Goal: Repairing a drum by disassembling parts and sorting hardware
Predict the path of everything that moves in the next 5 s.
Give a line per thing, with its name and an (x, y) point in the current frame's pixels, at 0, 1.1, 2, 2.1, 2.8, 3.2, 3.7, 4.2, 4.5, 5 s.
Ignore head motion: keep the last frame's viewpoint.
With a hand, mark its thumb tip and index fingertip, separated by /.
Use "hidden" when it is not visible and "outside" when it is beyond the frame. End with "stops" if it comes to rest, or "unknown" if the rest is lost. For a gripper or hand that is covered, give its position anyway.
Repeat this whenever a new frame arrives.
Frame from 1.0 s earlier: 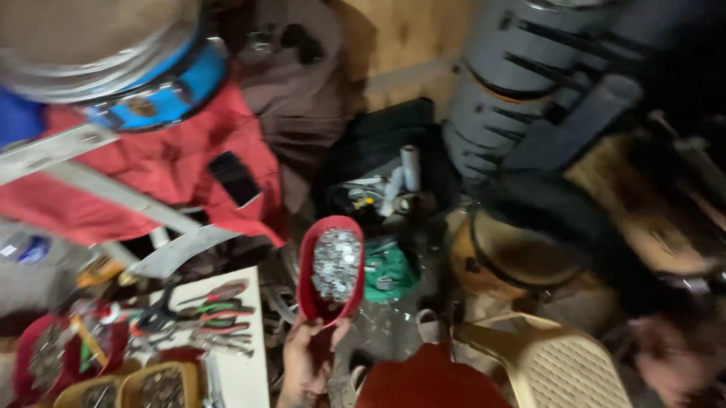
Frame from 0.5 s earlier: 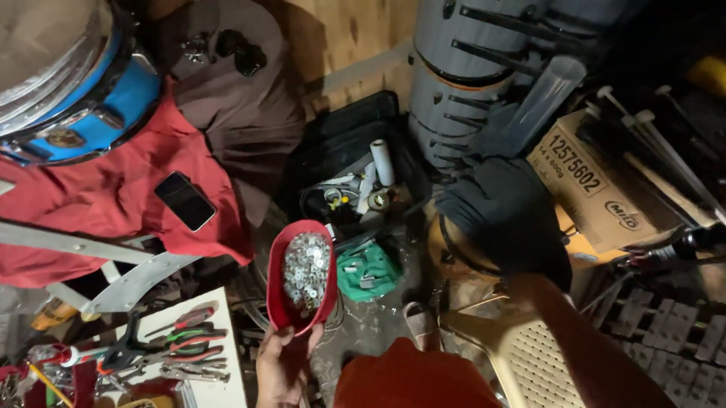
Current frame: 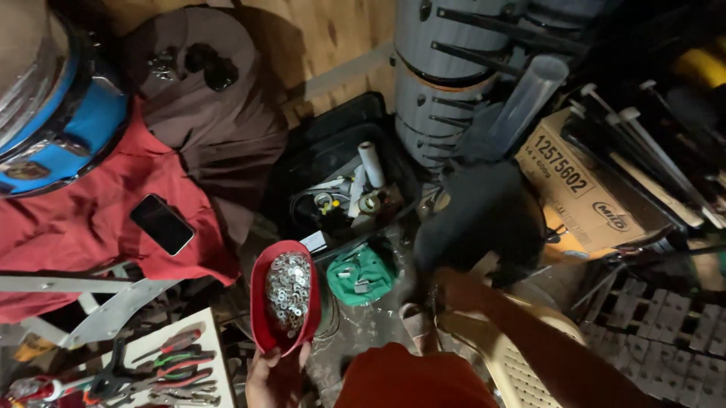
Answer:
red oval tub of metal washers: (285, 297) (293, 316) (273, 324) (273, 322) (280, 314) (302, 296) (312, 295) (299, 304) (305, 296) (294, 308)
dark gray cloth: (482, 224) (486, 221) (511, 209) (506, 211) (481, 188) (476, 224) (444, 170) (493, 149) (479, 222) (471, 221)
left hand: (276, 354)/(273, 323) (288, 375)/(284, 345) (268, 385)/(261, 351) (267, 384)/(263, 350) (273, 377)/(265, 340) (291, 356)/(290, 325) (299, 353)/(296, 317) (292, 363)/(288, 328) (298, 352)/(299, 327) (298, 363)/(295, 347)
right hand: (438, 304)/(443, 303) (435, 256)/(441, 255) (571, 227)/(562, 212) (553, 228)/(533, 199) (593, 231)/(608, 220) (552, 274)/(547, 260) (466, 126)/(458, 87) (606, 145)/(603, 101) (534, 262)/(532, 251) (426, 264)/(425, 249)

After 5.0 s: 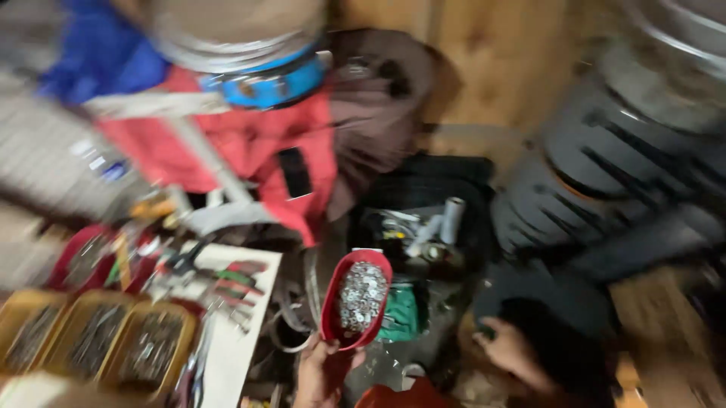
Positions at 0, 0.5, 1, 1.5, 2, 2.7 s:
red oval tub of metal washers: (357, 298) (283, 379) outside outside (178, 355) (136, 332)
dark gray cloth: (547, 321) (498, 241) hidden hidden hidden hidden
left hand: (338, 345)/(340, 331) outside/(267, 406) outside outside outside (147, 395)/(146, 379)
right hand: (477, 335)/(481, 321) (333, 312)/(327, 319) (251, 407)/(238, 401) outside (217, 338)/(213, 327) (169, 309)/(159, 294)

